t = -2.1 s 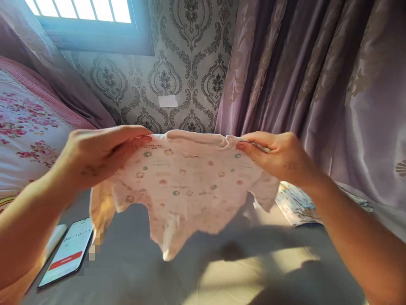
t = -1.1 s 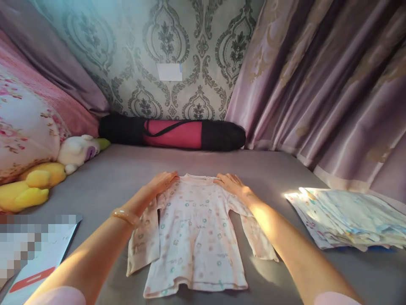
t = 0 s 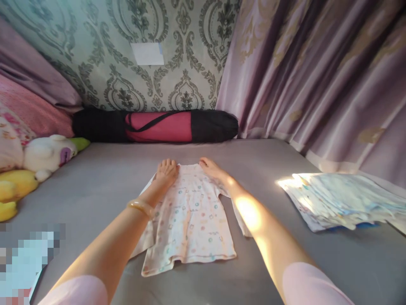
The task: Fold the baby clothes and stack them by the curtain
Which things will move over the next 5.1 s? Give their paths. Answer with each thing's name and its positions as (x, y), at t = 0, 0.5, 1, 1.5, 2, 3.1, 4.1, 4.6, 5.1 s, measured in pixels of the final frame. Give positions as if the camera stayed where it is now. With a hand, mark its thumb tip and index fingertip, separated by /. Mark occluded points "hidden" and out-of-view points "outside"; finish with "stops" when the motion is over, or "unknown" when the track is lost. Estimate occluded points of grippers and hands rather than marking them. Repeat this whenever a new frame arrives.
left hand: (177, 166)/(175, 167) (211, 174)/(215, 173) (215, 178)/(216, 172) (220, 186)/(217, 172) (222, 188)/(219, 174) unknown
right hand: (203, 162)/(201, 162) (248, 208)/(254, 210) (268, 189)/(260, 187) (283, 200)/(274, 199) (277, 188)/(269, 186) (257, 191)/(255, 183) (270, 188)/(272, 183) (277, 188)/(276, 185) (249, 179)/(246, 173)

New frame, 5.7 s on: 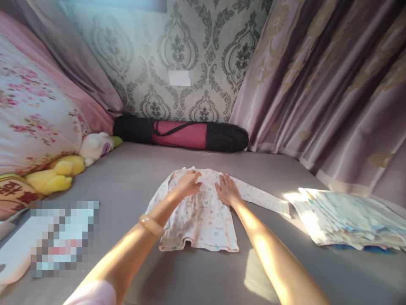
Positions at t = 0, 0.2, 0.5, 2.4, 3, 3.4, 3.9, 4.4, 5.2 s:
left hand: (200, 184)/(202, 178) (177, 200)/(173, 197) (163, 241)/(159, 229) (118, 184)/(119, 182) (166, 177)/(169, 171) (171, 181)/(169, 175) (136, 182)/(134, 177) (141, 184)/(138, 175) (170, 233)/(161, 240)
right hand: (216, 185)/(221, 176) (216, 184)/(220, 175) (184, 182)/(180, 178) (168, 181)/(175, 172) (170, 184)/(174, 172) (171, 183)/(174, 172) (170, 182)/(174, 172) (184, 173)/(182, 168) (233, 237)/(235, 244)

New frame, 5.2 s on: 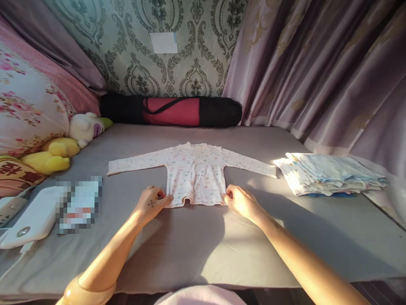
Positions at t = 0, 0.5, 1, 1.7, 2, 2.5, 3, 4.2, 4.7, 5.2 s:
left hand: (171, 195)/(164, 201) (161, 191)/(163, 188) (177, 178)/(177, 181) (188, 195)/(193, 180) (179, 205)/(188, 192) (174, 190)/(181, 189) (214, 159)/(219, 157) unknown
right hand: (227, 195)/(229, 200) (233, 191)/(224, 189) (221, 176)/(216, 181) (207, 197)/(203, 183) (216, 215)/(208, 199) (250, 183)/(242, 188) (267, 168)/(263, 166) unknown

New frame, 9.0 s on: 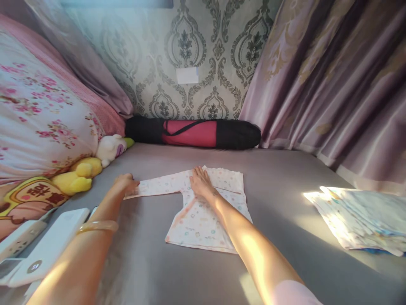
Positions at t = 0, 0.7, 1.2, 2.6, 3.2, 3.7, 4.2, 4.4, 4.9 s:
left hand: (139, 184)/(135, 184) (143, 177)/(135, 180) (153, 162)/(147, 164) (199, 181)/(194, 172) (206, 181)/(201, 171) (209, 187)/(207, 177) (181, 197)/(177, 198) (175, 215)/(169, 222) (182, 228)/(177, 216)
right hand: (192, 177)/(194, 169) (183, 179)/(189, 171) (184, 178)/(186, 171) unknown

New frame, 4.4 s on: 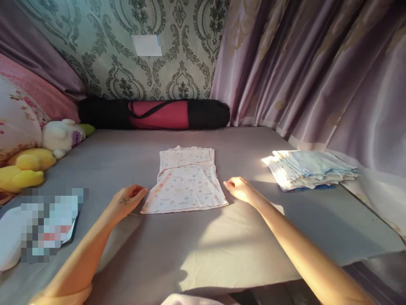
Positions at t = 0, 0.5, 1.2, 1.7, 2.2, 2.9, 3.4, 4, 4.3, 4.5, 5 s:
white patterned long-sleeve baby shirt: (187, 180) (187, 178) (188, 188) (188, 188) (188, 188) (188, 188) (188, 189) (188, 188) (187, 179) (187, 173) (188, 167)
left hand: (148, 189)/(144, 197) (155, 197)/(152, 190) (151, 216)/(153, 216) (167, 190)/(171, 190) (170, 202)/(175, 183) (167, 207)/(173, 192) (154, 230)/(159, 227) (141, 224)/(154, 219) (145, 197)/(148, 196) (151, 177)/(153, 178) (160, 156)/(163, 155)
right hand: (225, 183)/(228, 191) (222, 192)/(220, 189) (229, 209)/(225, 211) (211, 187)/(206, 182) (205, 197)/(202, 183) (214, 205)/(208, 191) (232, 219)/(224, 218) (234, 213)/(224, 211) (232, 192)/(227, 193) (227, 172)/(224, 173) (217, 152)/(214, 151)

